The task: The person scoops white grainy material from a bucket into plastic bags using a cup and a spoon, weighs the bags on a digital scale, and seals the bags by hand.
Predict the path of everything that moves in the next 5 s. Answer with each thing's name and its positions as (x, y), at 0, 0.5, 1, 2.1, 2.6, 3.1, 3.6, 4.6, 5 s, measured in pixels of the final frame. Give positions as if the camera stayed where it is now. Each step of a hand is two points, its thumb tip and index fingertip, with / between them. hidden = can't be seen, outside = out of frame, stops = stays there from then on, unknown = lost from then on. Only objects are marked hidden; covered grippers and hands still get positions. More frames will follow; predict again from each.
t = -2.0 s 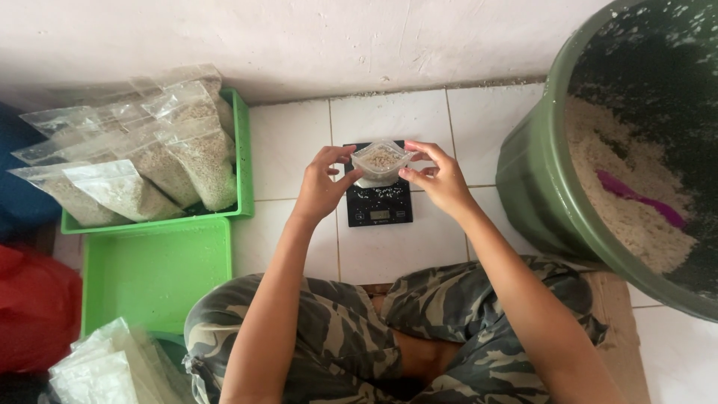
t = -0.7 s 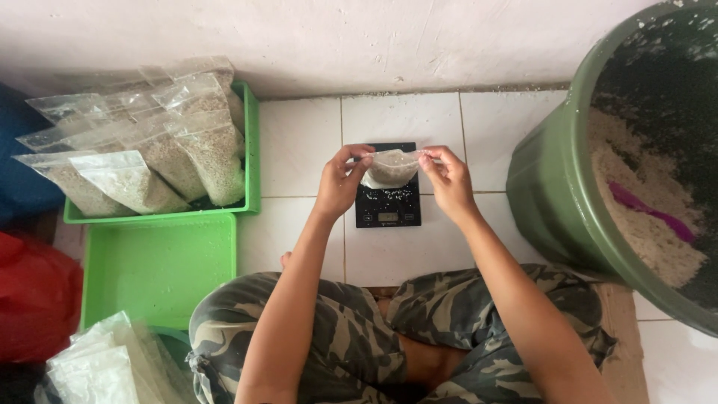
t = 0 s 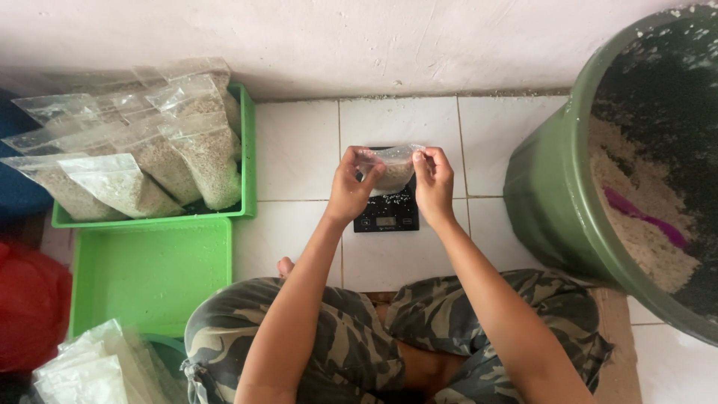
filled zip bag of white grains: (389, 171) (390, 172) (389, 172) (389, 170) (388, 171) (392, 172) (390, 172) (308, 169) (151, 171)
left hand: (383, 167)/(372, 156) (382, 165)/(370, 150) (383, 166)/(371, 148) (386, 168)/(366, 144) (381, 167)/(359, 145) (377, 166)/(357, 145) (371, 166)/(351, 146) (343, 180)/(273, 147) (222, 188)/(114, 161)
right hand: (418, 154)/(416, 155) (396, 170)/(412, 144) (392, 170)/(406, 151) (389, 168)/(402, 154) (400, 166)/(414, 153) (405, 166)/(422, 152) (410, 163)/(428, 152) (352, 141)/(377, 130) (191, 146)/(213, 134)

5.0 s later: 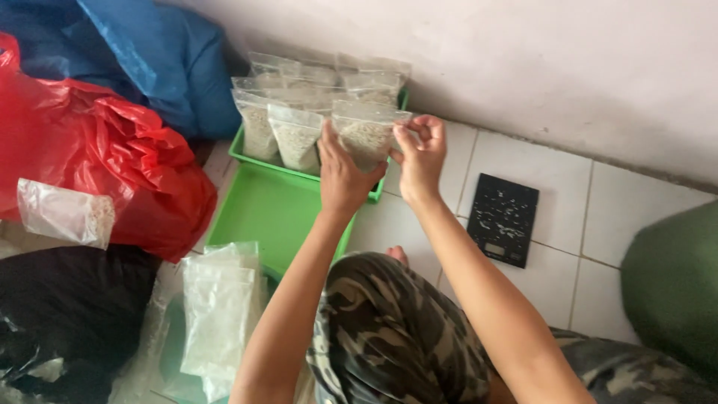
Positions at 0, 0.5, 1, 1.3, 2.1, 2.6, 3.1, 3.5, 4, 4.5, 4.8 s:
filled zip bag of white grains: (366, 135) (343, 136) (343, 139) (350, 144) stops
black digital scale: (503, 220) (503, 220) (503, 220) (503, 220) (503, 220) (503, 220) (493, 220) (535, 212) outside outside outside
left hand: (390, 169)/(329, 119) (361, 172)/(309, 134) (367, 181)/(319, 146) (532, 235)/(526, 247) outside (631, 262)/(629, 253) (459, 222)/(456, 220) (489, 209)/(496, 209) outside outside outside
right hand: (397, 126)/(417, 122) (385, 139)/(396, 134) (518, 233)/(520, 225) outside outside outside (530, 243)/(528, 236) (572, 243)/(571, 233) outside outside outside

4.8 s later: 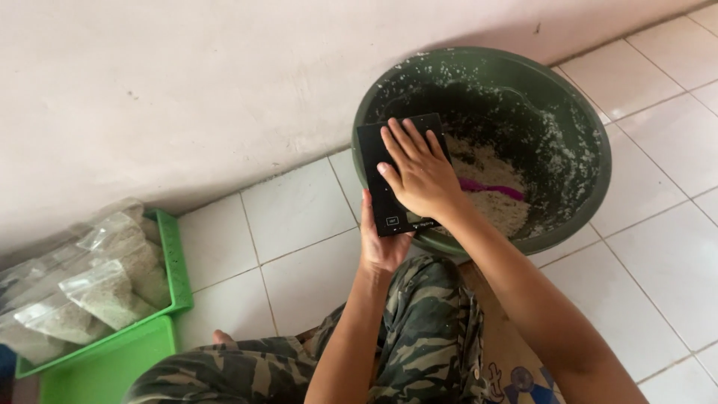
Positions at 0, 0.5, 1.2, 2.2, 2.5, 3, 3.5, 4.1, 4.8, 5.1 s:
black digital scale: (404, 174) (405, 170) (364, 177) (369, 185) (342, 196) (265, 238) (272, 234) (280, 233) stops
left hand: (362, 183)/(398, 175) (366, 179)/(376, 162) (310, 188)/(347, 177) (319, 195)/(352, 184) (293, 210)/(305, 185) (249, 284)/(238, 238) (254, 256)/(252, 239) (262, 256)/(257, 246) (269, 267)/(255, 247) (270, 264)/(267, 247)
right hand: (378, 164)/(383, 132) (448, 142)/(456, 139) (461, 171)/(455, 146) (432, 177)/(423, 170) (388, 198)/(378, 194) (313, 228)/(308, 227) (305, 226)/(305, 224) (310, 227)/(312, 225) (309, 217)/(305, 210) (468, 182)/(466, 174)

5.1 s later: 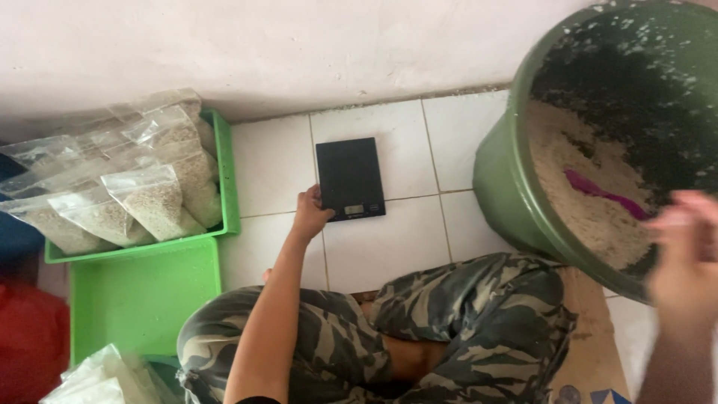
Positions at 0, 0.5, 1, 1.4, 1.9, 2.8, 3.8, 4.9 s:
clear plastic zip bag: hidden hidden hidden hidden hidden outside (252, 179) (502, 163)
left hand: (332, 211)/(330, 190) (330, 207)/(317, 193) (333, 207)/(320, 195) (331, 209)/(315, 193) (218, 257)/(223, 245) (107, 402)/outside (276, 178)/(220, 170) (515, 199)/(467, 108)
right hand: (683, 212)/(677, 199) (686, 194)/(678, 181) (542, 158)/(531, 151) (530, 165)/(526, 159) (449, 199)/(441, 190) (357, 266)/(355, 259) (340, 243)/(335, 211) (579, 256)/(631, 195)

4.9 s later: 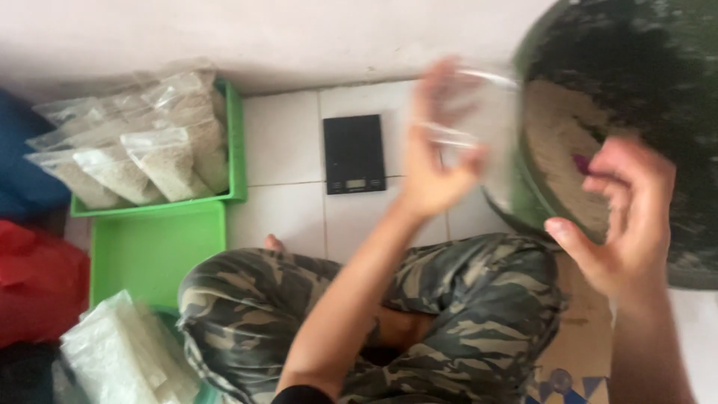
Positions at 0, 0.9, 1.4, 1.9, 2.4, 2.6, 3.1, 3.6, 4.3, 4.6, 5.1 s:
clear plastic zip bag: (473, 118) (613, 97) (616, 92) (602, 83) (604, 81) (608, 83) (608, 94) (603, 84) (621, 91) (624, 108) (626, 130)
purple plastic scoop: (583, 164) (583, 164) (583, 164) (583, 164) (583, 164) (583, 164) (583, 164) (602, 173) (617, 165) (626, 160) outside
left hand: (481, 151)/(445, 66) (632, 124)/(602, 64) (645, 120)/(598, 59) (627, 116)/(575, 45) (621, 119)/(580, 40) (631, 123)/(581, 42) (628, 126)/(602, 66) (638, 116)/(594, 55) (646, 127)/(610, 57) (636, 143)/(617, 83) (619, 176)/(620, 100)
right hand: (552, 219)/(606, 157) (628, 188)/(629, 187) (679, 154)/(672, 153) (474, 279)/(490, 282) (380, 210)/(372, 181) (408, 233)/(404, 207) (665, 162)/(663, 157) (612, 190)/(617, 182) (612, 148)/(606, 152) (619, 162)/(616, 173) outside

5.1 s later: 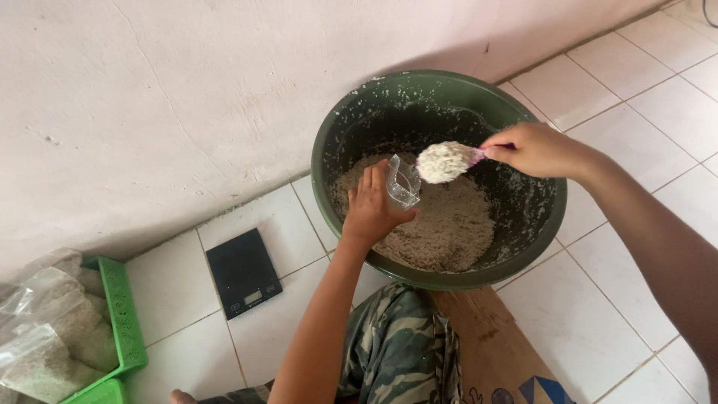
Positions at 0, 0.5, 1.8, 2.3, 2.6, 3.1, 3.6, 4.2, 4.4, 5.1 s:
purple plastic scoop: (468, 157) (421, 167) (473, 167) (416, 184) (426, 170) (420, 205) (449, 196) (412, 171) (401, 175) (447, 222)
left hand: (416, 216)/(389, 166) (411, 212)/(385, 168) (418, 212)/(388, 171) (417, 213)/(385, 161) (414, 214)/(383, 164) (410, 206)/(376, 156) (406, 205)/(379, 160) (407, 213)/(374, 158) (411, 213)/(376, 160) (387, 172)/(392, 169)
right hand: (486, 151)/(482, 154) (433, 183)/(440, 194) (490, 165)/(487, 172) (422, 177)/(433, 183) (453, 173)/(459, 181) (432, 204)/(436, 203) (453, 194)/(458, 203) (419, 167)/(423, 165) (418, 182)/(425, 191) (412, 174)/(404, 157)

